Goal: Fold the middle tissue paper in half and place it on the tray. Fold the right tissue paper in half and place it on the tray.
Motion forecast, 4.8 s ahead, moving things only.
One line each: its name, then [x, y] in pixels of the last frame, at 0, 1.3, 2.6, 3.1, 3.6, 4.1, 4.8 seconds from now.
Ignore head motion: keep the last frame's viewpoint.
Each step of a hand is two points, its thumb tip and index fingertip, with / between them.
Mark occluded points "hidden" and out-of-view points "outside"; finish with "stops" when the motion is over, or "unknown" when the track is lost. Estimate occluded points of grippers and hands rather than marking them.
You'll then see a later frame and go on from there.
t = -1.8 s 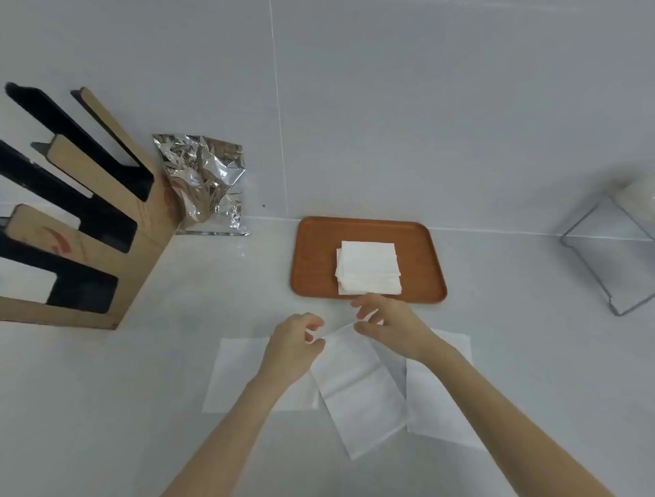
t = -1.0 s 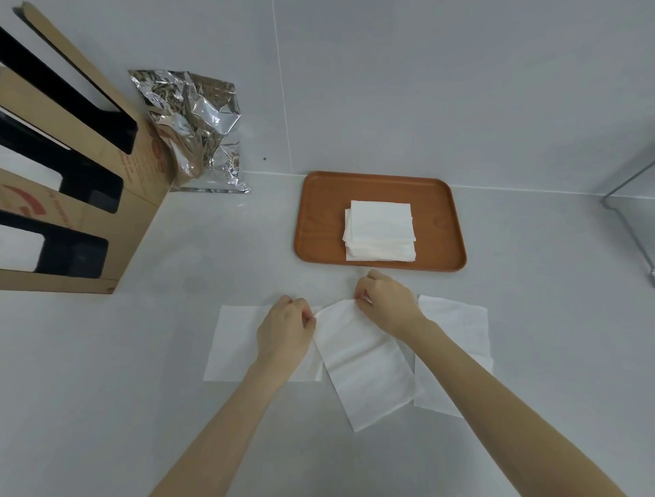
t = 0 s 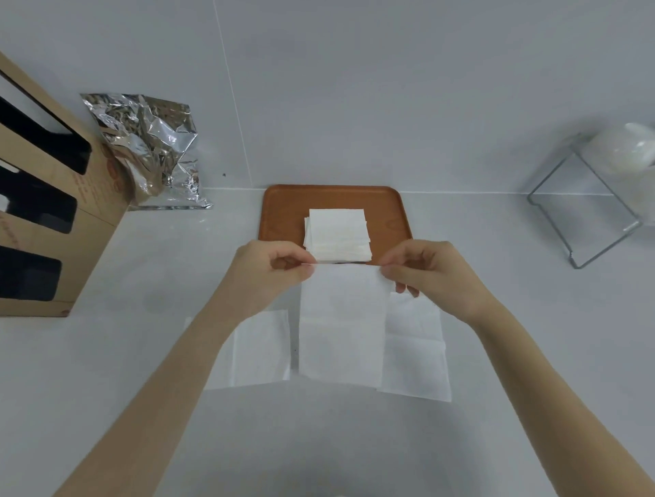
white tissue paper: [344, 324] [336, 334] [337, 227] stops
white tissue paper: [413, 342] [413, 342] [413, 342] [413, 342] [413, 342] [406, 342] [351, 292]
left hand: [312, 268]/[318, 265] [310, 299]/[309, 290] [314, 208]/[317, 202] [317, 213]/[311, 201] [383, 286]/[382, 282] [379, 295]/[379, 294] [325, 312]/[331, 307]
right hand: [384, 271]/[381, 270] [363, 301]/[360, 295] [358, 209]/[360, 202] [363, 210]/[367, 198] [430, 288]/[424, 286] [428, 297]/[424, 299] [388, 305]/[381, 305]

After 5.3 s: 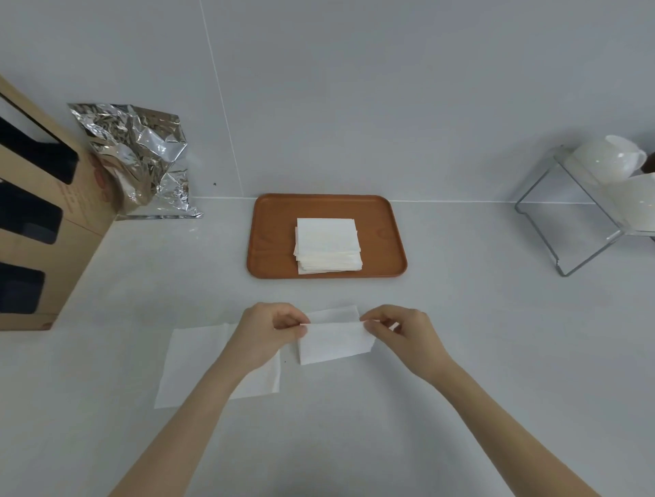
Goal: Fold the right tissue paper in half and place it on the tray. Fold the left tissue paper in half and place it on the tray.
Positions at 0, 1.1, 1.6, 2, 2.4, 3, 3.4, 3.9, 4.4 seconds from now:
white tissue paper: [335, 335] [326, 329] [328, 266] [325, 230] [326, 239] stops
white tissue paper: [218, 364] [218, 364] [218, 364] [218, 364] [218, 364] [218, 364] [225, 366] [306, 342] [321, 303]
left hand: [304, 330]/[310, 326] [298, 356]/[298, 364] [297, 244]/[300, 245] [299, 207]/[303, 209] [301, 223]/[297, 218] [270, 310]/[275, 300] [273, 328]/[276, 324] [289, 293]/[289, 283] [299, 258]/[301, 257]
right hand: [368, 323]/[359, 324] [367, 359]/[365, 361] [366, 252]/[363, 258] [353, 210]/[352, 213] [349, 225]/[352, 222] [288, 339]/[286, 343] [282, 362]/[289, 364] [337, 303]/[335, 292] [358, 265]/[356, 263]

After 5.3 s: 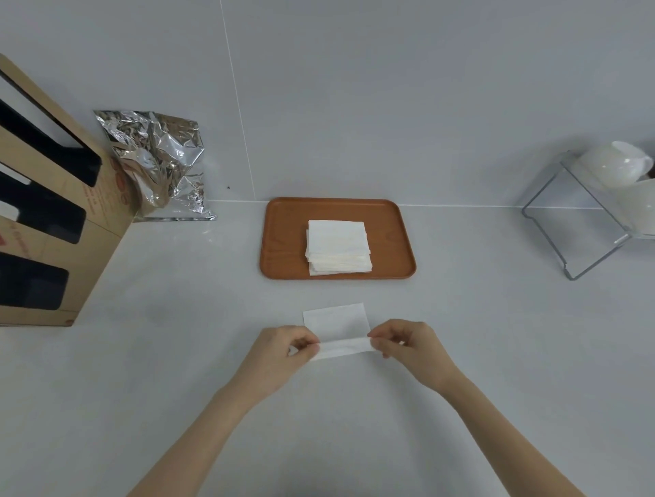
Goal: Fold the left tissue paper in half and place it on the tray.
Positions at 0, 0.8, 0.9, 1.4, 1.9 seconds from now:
white tissue paper: [338, 331] [335, 329] [337, 329] [334, 329] [339, 263]
left hand: [317, 347]/[322, 352] [313, 320]/[312, 308] [316, 339]/[312, 329] [307, 350]/[303, 357] [312, 241]/[316, 242]
right hand: [375, 342]/[369, 342] [363, 312]/[358, 306] [363, 329]/[359, 329] [367, 355]/[365, 362] [371, 243]/[366, 248]

